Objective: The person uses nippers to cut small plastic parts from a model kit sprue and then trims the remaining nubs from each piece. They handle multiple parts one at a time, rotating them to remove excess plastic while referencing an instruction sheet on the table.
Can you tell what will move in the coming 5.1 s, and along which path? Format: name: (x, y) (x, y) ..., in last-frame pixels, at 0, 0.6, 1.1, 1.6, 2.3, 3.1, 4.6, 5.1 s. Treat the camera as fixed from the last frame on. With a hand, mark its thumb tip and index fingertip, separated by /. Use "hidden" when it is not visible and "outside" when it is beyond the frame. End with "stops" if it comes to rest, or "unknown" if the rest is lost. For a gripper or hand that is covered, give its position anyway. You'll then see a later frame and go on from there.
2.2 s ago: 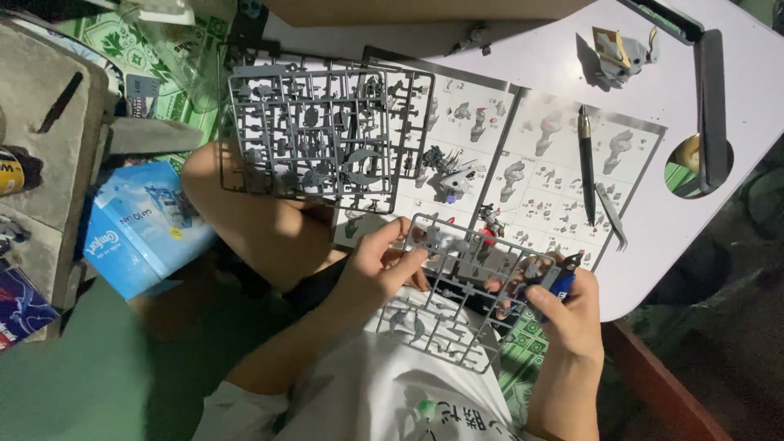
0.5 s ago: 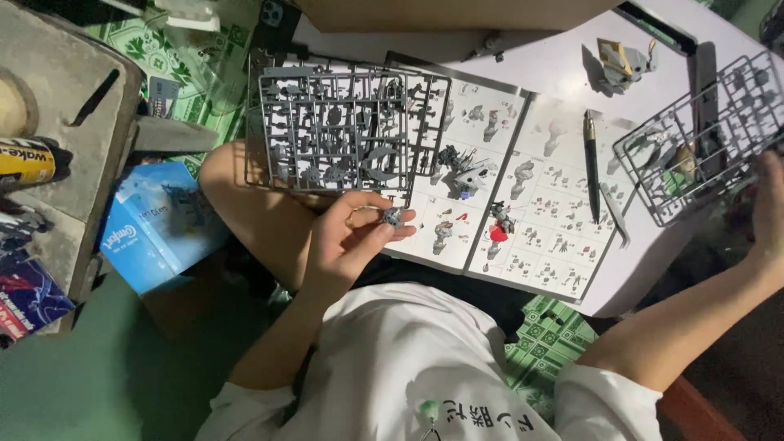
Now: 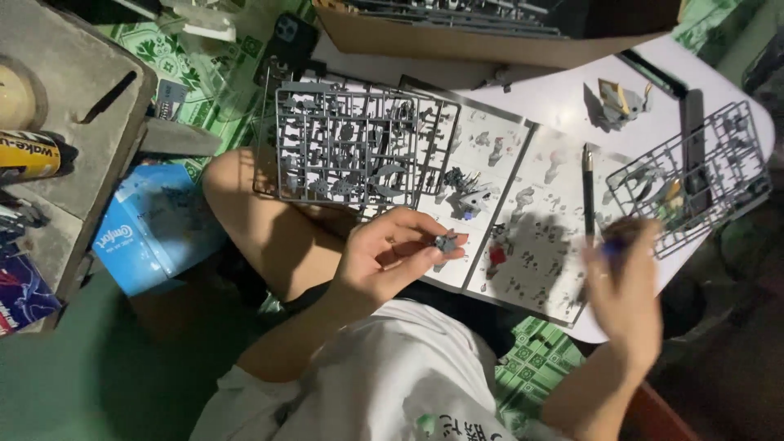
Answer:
blue-handled nippers: (612, 247) (528, 285) (531, 323) (533, 354) (507, 320) (508, 311) (502, 304) (509, 299)
small gray model part: (446, 243) (468, 282) (479, 353) (492, 355) (478, 296) (480, 283) (478, 277) (471, 271)
left hand: (437, 254)/(447, 239) (451, 290)/(464, 272) (455, 360)/(472, 354) (481, 361)/(487, 349) (474, 302)/(474, 292) (472, 290)/(474, 287) (469, 275)/(474, 265) (468, 274)/(471, 261)
right hand: (584, 240)/(605, 225) (515, 281)/(524, 231) (481, 326)/(527, 277) (512, 343)/(513, 289) (486, 308)/(491, 258) (485, 301)/(486, 257) (484, 295)/(474, 254) (489, 293)/(486, 254)

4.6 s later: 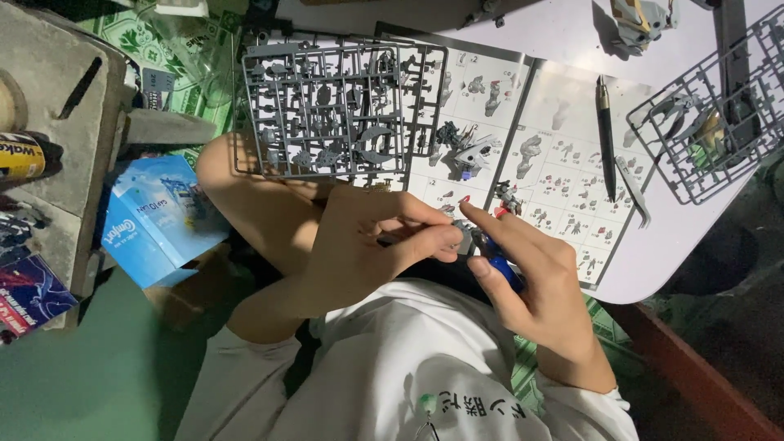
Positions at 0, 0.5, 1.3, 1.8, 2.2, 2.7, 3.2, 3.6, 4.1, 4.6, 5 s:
blue-handled nippers: (500, 265) (508, 258) (506, 284) (507, 283) (508, 283) (508, 279) (533, 288) (517, 291) (513, 290) stops
small gray model part: (463, 235) (456, 230) (449, 278) (451, 276) (450, 277) (451, 276) (461, 277) (463, 269) stops
left hand: (453, 234)/(458, 222) (453, 234)/(456, 218) (438, 284)/(454, 263) (438, 277)/(456, 262) (434, 277)/(458, 262) (436, 281)/(459, 263) (449, 296)/(457, 268) (457, 270)/(459, 259) (458, 274)/(463, 263) (456, 267)/(466, 255) (460, 272)/(469, 250)
right hand: (477, 256)/(465, 211) (484, 253)/(479, 210) (488, 283)/(506, 233) (500, 289)/(508, 230) (499, 288)/(509, 232) (499, 289)/(509, 230) (515, 276)/(527, 236) (487, 288)/(497, 240) (487, 290)/(493, 243) (486, 288)/(491, 244) (483, 288)/(490, 253)

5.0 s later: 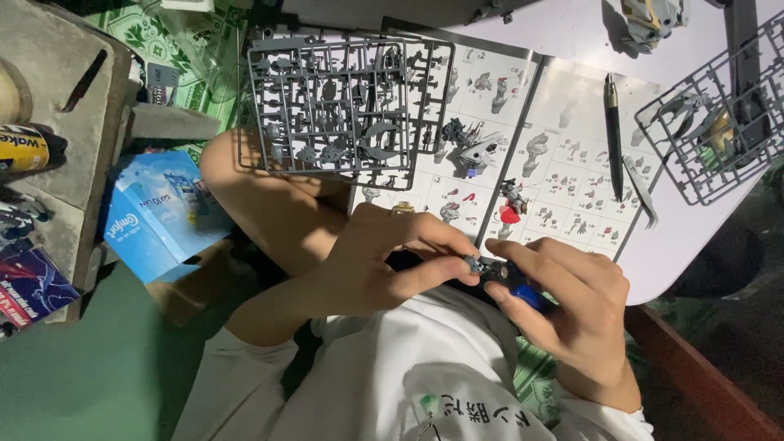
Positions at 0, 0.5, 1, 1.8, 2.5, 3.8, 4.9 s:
blue-handled nippers: (517, 284) (524, 290) (541, 284) (537, 286) (535, 270) (518, 284) (533, 274)
small gray model part: (474, 263) (472, 267) (483, 266) (483, 281) (489, 291) (486, 268) (482, 270)
left hand: (466, 268)/(475, 246) (457, 262)/(474, 258) (455, 279)/(469, 259) (471, 286)/(482, 266) (485, 282)/(486, 270) (464, 265)/(492, 244) (454, 285)/(481, 279)
right hand: (488, 285)/(496, 250) (495, 285)/(501, 244) (506, 288)/(509, 263) (499, 284)/(508, 266) (503, 279)/(500, 272) (487, 277)/(491, 257) (499, 277)/(498, 265)

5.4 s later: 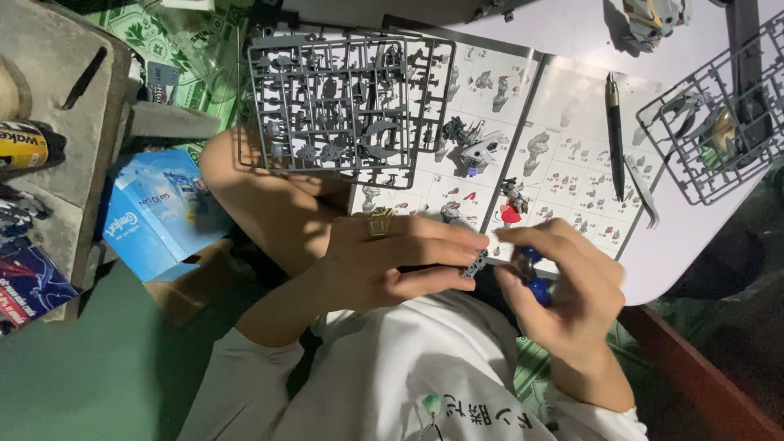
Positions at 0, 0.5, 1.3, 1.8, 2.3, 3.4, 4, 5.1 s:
blue-handled nippers: (532, 274) (523, 283) (519, 283) (529, 285) (526, 283) (526, 253) (522, 288) (515, 282)
small gray model part: (475, 265) (478, 267) (479, 270) (487, 271) (491, 268) (488, 289) (485, 262) (484, 258)
left hand: (427, 271)/(436, 231) (483, 285)/(472, 275) (436, 266)/(460, 215) (425, 253)/(464, 227) (466, 277)/(471, 247) (492, 290)/(500, 267) (479, 276)/(491, 243) (481, 272)/(494, 235)
right hand: (497, 267)/(501, 240) (507, 279)/(513, 231) (504, 286)/(518, 237) (512, 279)/(525, 231) (509, 284)/(526, 235) (499, 268)/(496, 273) (489, 277)/(496, 252) (484, 274)/(489, 254)

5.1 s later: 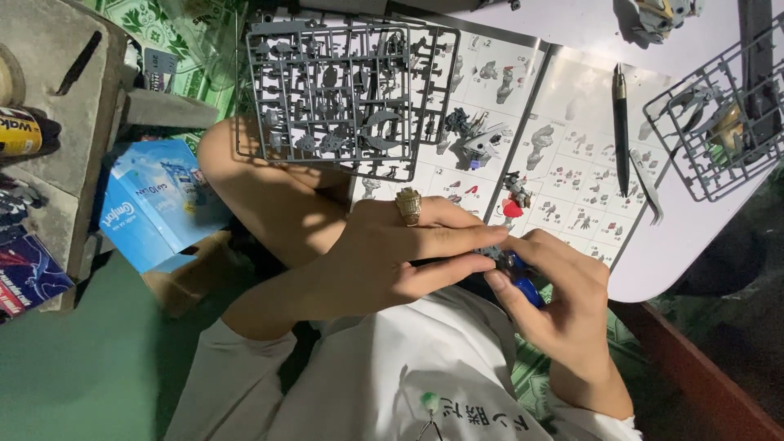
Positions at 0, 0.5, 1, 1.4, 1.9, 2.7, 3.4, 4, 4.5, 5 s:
blue-handled nippers: (521, 278) (524, 276) (534, 284) (529, 290) (533, 290) (534, 293) (535, 292) (534, 290) (532, 292) (537, 299)
small gray model part: (490, 254) (486, 251) (489, 264) (487, 271) (493, 274) (497, 276) stops
left hand: (486, 268)/(502, 230) (488, 271)/(498, 228) (477, 290)/(495, 269) (463, 288)/(487, 279) (461, 295)/(490, 281) (481, 309)/(495, 281) (468, 307)/(493, 281) (480, 300)/(492, 278) (478, 292)/(493, 263) (474, 302)/(495, 274)
right hand: (489, 270)/(495, 250) (491, 271)/(502, 249) (501, 274)/(510, 243) (512, 286)/(530, 236) (516, 290)/(535, 234) (521, 300)/(544, 236) (523, 294)/(542, 246) (524, 293)/(543, 238) (510, 289)/(517, 253) (522, 303)/(530, 241)

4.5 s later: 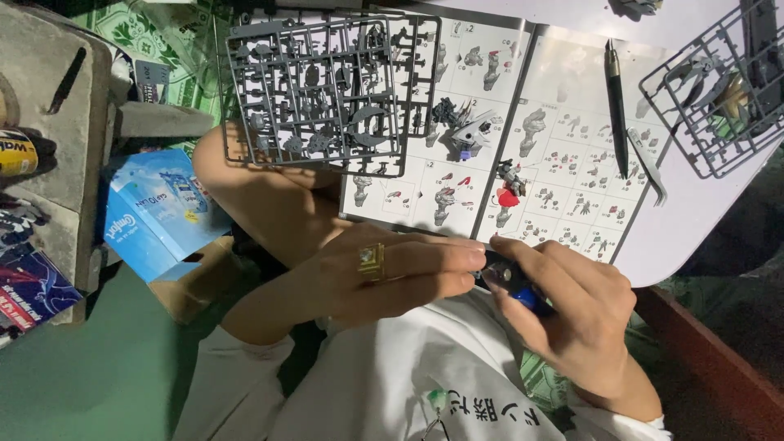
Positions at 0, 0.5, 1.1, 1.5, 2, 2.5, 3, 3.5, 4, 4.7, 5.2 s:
blue-handled nippers: (518, 285) (522, 293) (523, 292) (521, 291) (519, 289) (520, 290) (521, 290) (518, 288) (527, 292) (520, 305) (520, 299)
small gray model part: (478, 276) (477, 273) (476, 280) (474, 279) (470, 277) (473, 279) (471, 277) (470, 275) (469, 274) (458, 293) (466, 288)
left hand: (459, 289)/(468, 260) (454, 300)/(469, 271) (460, 295)/(467, 281) (445, 279)/(458, 277) (452, 292)/(459, 272) (461, 286)/(463, 267) (461, 284)/(464, 278) (451, 290)/(462, 275) (439, 276)/(459, 265) (435, 302)/(449, 288) (434, 306)/(457, 287)
right hand: (495, 284)/(503, 246) (507, 298)/(514, 234) (510, 297)/(522, 233) (509, 298)/(521, 231) (510, 295)/(518, 237) (507, 295)/(521, 234) (510, 294)/(522, 233) (505, 292)/(517, 238) (510, 297)/(528, 234) (502, 315)/(522, 236) (503, 308)/(519, 231)

